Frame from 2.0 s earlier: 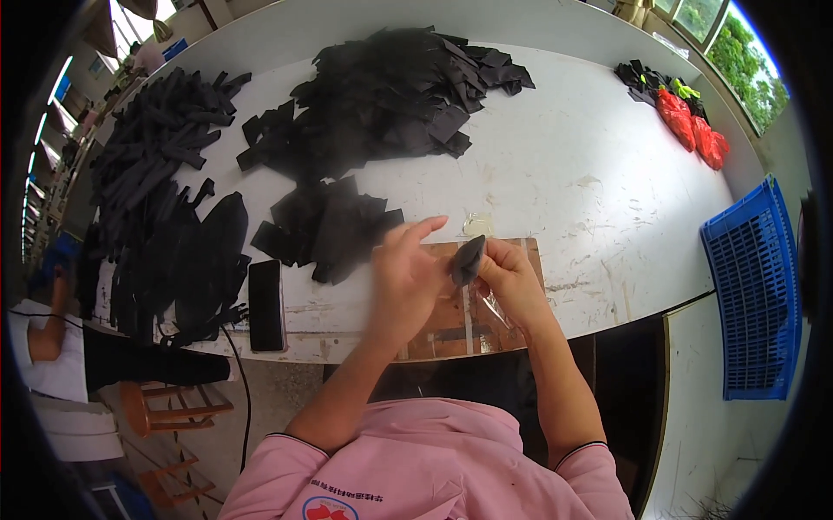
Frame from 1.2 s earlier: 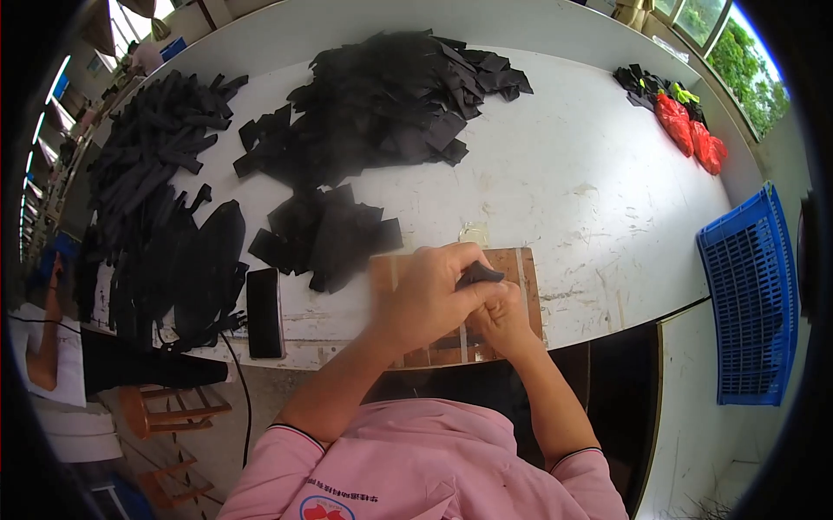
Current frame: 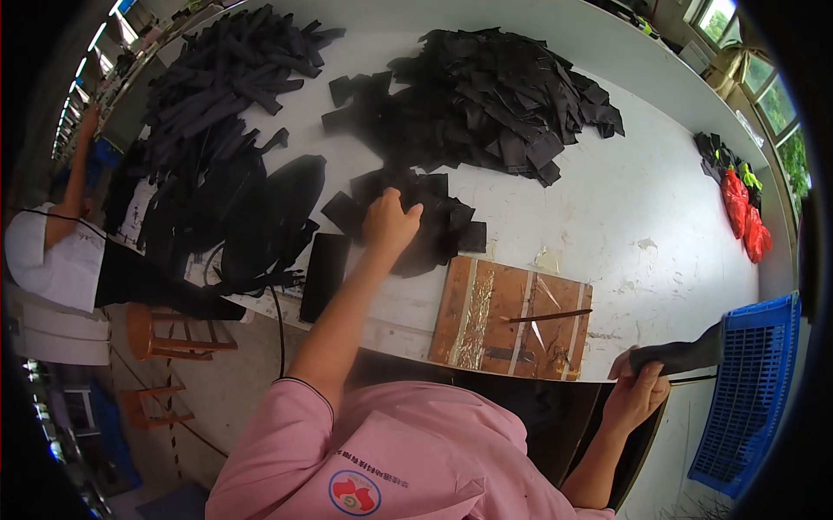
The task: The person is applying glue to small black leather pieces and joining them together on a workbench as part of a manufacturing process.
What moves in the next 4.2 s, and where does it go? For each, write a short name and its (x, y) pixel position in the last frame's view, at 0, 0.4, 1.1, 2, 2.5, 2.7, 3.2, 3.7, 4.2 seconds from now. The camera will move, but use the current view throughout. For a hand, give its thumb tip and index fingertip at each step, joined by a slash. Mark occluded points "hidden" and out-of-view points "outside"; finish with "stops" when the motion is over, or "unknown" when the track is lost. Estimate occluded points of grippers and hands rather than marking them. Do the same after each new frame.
black fabric sleeve piece: (414, 208) (467, 255) (508, 345) (483, 309) (501, 329) (510, 382) (528, 353) (539, 313) (533, 316)
left hand: (407, 199)/(399, 193) (447, 253)/(448, 242) (496, 335)/(489, 340) (482, 329)/(481, 314) (484, 338)/(488, 319) (497, 389)/(522, 362) (516, 345)/(513, 335) (523, 291)/(545, 285) (515, 312)/(529, 295)
right hand: (662, 363)/(628, 372) (549, 402)/(550, 408) (509, 346)/(512, 338) (497, 338)/(504, 331) (517, 337)/(510, 351) (530, 355)/(523, 366) (536, 353)/(545, 354) (562, 302)/(550, 323) (547, 300)/(538, 319)

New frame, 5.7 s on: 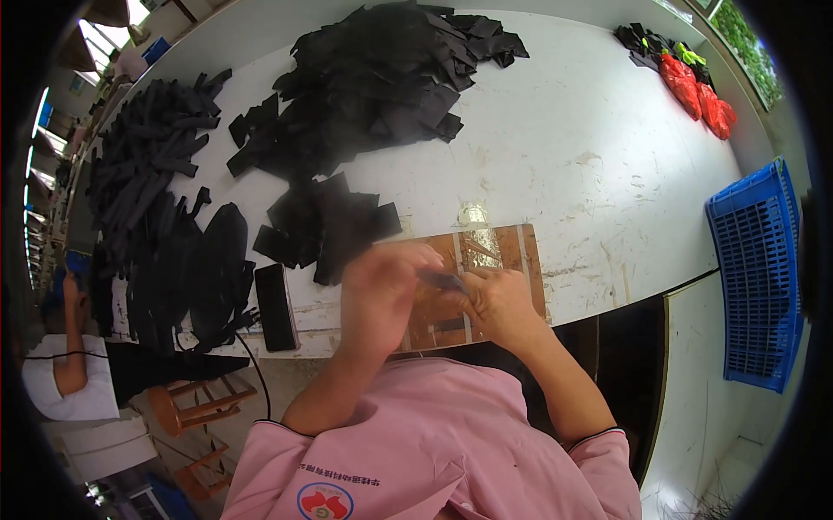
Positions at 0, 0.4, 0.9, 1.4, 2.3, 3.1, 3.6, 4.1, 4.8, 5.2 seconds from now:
black fabric sleeve piece: (442, 281) (461, 277) (592, 343) hidden hidden hidden hidden hidden hidden hidden
black fabric sleeve piece: hidden hidden (334, 198) (323, 198) (397, 289) (391, 287) (373, 294) (353, 281) (375, 349) (413, 329)
left hand: (390, 264)/(409, 261) (419, 266)/(431, 268) (321, 201)/(310, 203) (300, 186)/(284, 177) (357, 320)/(364, 316) (365, 313)/(367, 314) (358, 311)/(356, 310) (361, 309)/(348, 297) (373, 353)/(382, 313) (402, 322)/(403, 310)
right hand: (444, 299)/(466, 293) (459, 298)/(471, 294) (575, 347)/(563, 367) (514, 349)/(515, 350) (403, 281)/(397, 282) (388, 297)/(381, 301) (379, 331)/(399, 324) (383, 303)/(382, 293) (383, 307)/(383, 317) (428, 324)/(432, 321)

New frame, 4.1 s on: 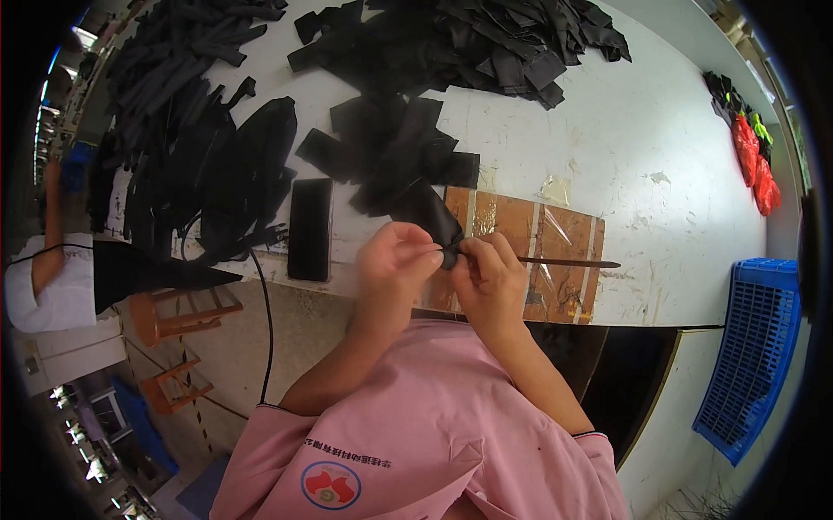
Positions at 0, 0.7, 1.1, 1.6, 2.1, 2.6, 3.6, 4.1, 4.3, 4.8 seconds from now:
black fabric sleeve piece: (435, 221) (458, 310) (518, 300) (578, 252) (548, 265) (548, 257) (564, 248) (575, 272) (568, 259) (574, 260)
left hand: (437, 257)/(424, 238) (459, 315)/(482, 271) (505, 288)/(517, 276) (564, 233)/(591, 223) (536, 244)/(547, 225) (554, 251)/(551, 210) (586, 274)/(583, 264) (590, 283)/(588, 272) (577, 281)/(579, 268) (593, 277)/(586, 260)
right hand: (461, 256)/(465, 245) (477, 263)/(470, 274) (533, 298)/(539, 297) (600, 241)/(586, 263) (561, 243)/(552, 261) (563, 238)/(550, 258) (543, 268)/(551, 261) (544, 267)/(545, 264) (535, 270)/(534, 258) (535, 269)/(540, 267)

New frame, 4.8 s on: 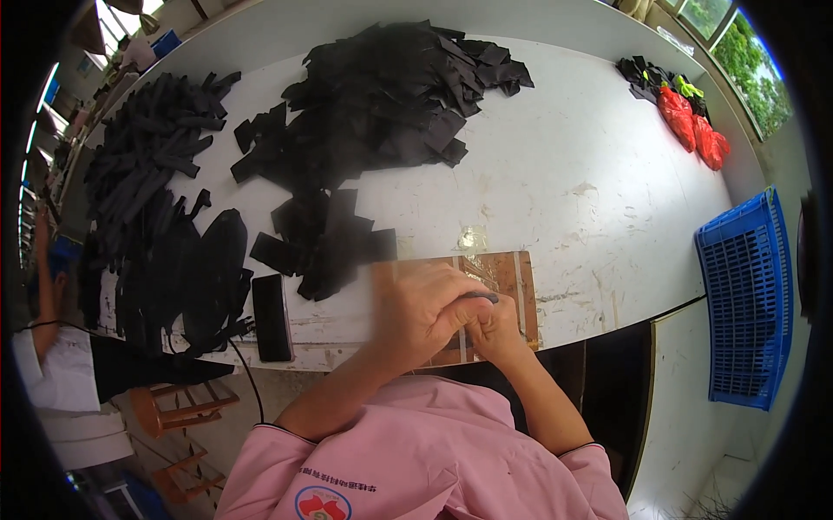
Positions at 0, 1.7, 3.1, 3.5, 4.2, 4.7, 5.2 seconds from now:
black fabric sleeve piece: hidden (314, 218) (386, 371) (460, 390) (471, 377) (431, 373) (419, 344)
left hand: (485, 309)/(477, 296) (303, 198)/(286, 184) (380, 360)/(374, 351) (455, 379)/(455, 367) (444, 399)/(448, 388) (436, 396)/(431, 393) (405, 377)/(401, 365)
right hand: (458, 314)/(463, 311) (536, 393)/(537, 403) (496, 426)/(496, 425) (454, 408)/(455, 382) (480, 370)/(474, 365) (430, 406)/(440, 383) (419, 364)/(420, 365)

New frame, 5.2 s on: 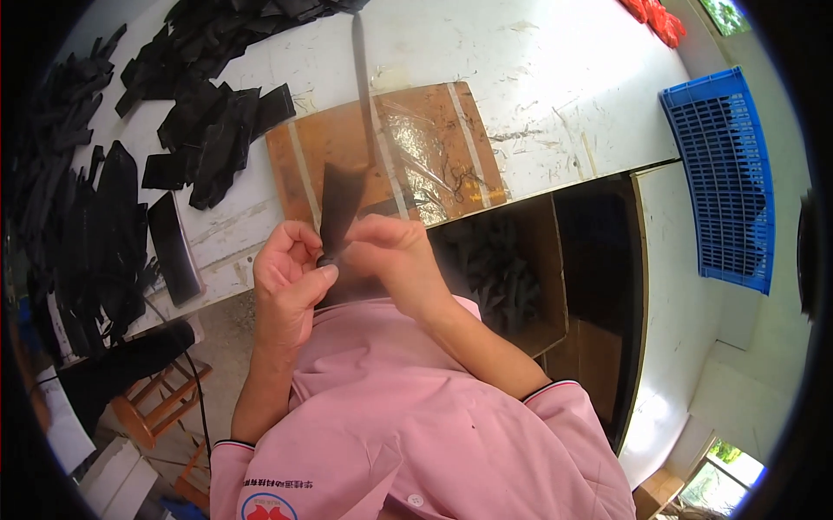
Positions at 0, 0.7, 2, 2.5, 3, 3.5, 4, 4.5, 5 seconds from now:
black fabric sleeve piece: (338, 214) (362, 218) (360, 81) (367, 93) (372, 112) (368, 92) (357, 90) (387, 102) (408, 107)
left hand: (329, 267)/(317, 249) (358, 272)/(346, 209) (328, 72)/(349, 54) (324, 104)/(336, 81) (336, 117)/(339, 96) (330, 103)/(333, 94) (331, 88)/(328, 77) (405, 104)/(405, 95) (413, 122)/(404, 111)
right hand: (347, 246)/(349, 247) (379, 216)/(383, 225) (370, 54)/(373, 94) (382, 69)/(381, 103) (376, 83)/(375, 118) (370, 129)/(397, 99) (377, 137)/(411, 120) (374, 152)/(376, 131) (383, 144)/(388, 145)

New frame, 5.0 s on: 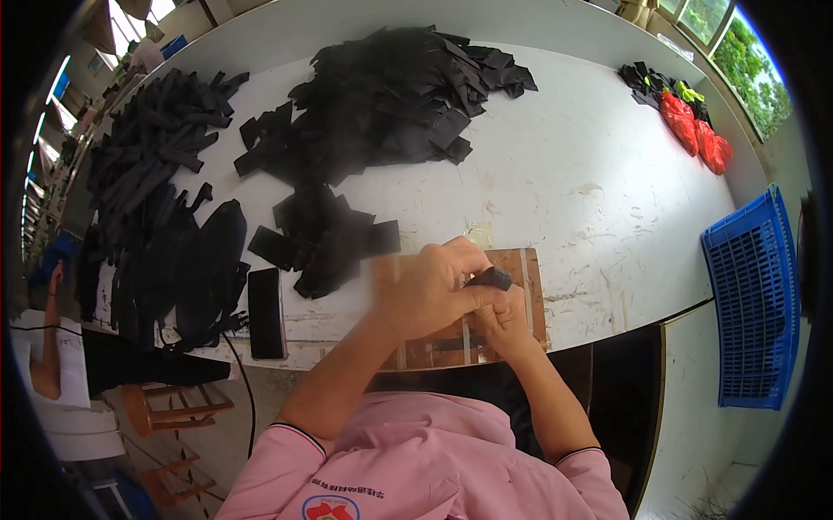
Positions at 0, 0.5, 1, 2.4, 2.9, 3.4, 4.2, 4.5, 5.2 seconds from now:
black fabric sleeve piece: (489, 279) (458, 276) (461, 274) (597, 300) (540, 386) hidden hidden hidden hidden
black fabric sleeve piece: hidden hidden hidden hidden (326, 187) (323, 220) (417, 369) (429, 382) (434, 388)
left hand: (492, 298)/(487, 287) (425, 261)/(444, 252) (444, 265)/(455, 261) (340, 204)/(338, 196) (322, 195)/(313, 185) (320, 225)/(320, 220) (390, 365)/(401, 351) (405, 367)/(408, 367) (408, 382)/(408, 381)
right hand: (466, 300)/(469, 301) (464, 303)/(484, 296) (457, 308)/(482, 305) (548, 276)/(534, 282) (535, 393)/(531, 408) (503, 373)/(505, 375) (410, 356)/(417, 352) (420, 371)/(426, 364) (422, 380)/(431, 372)

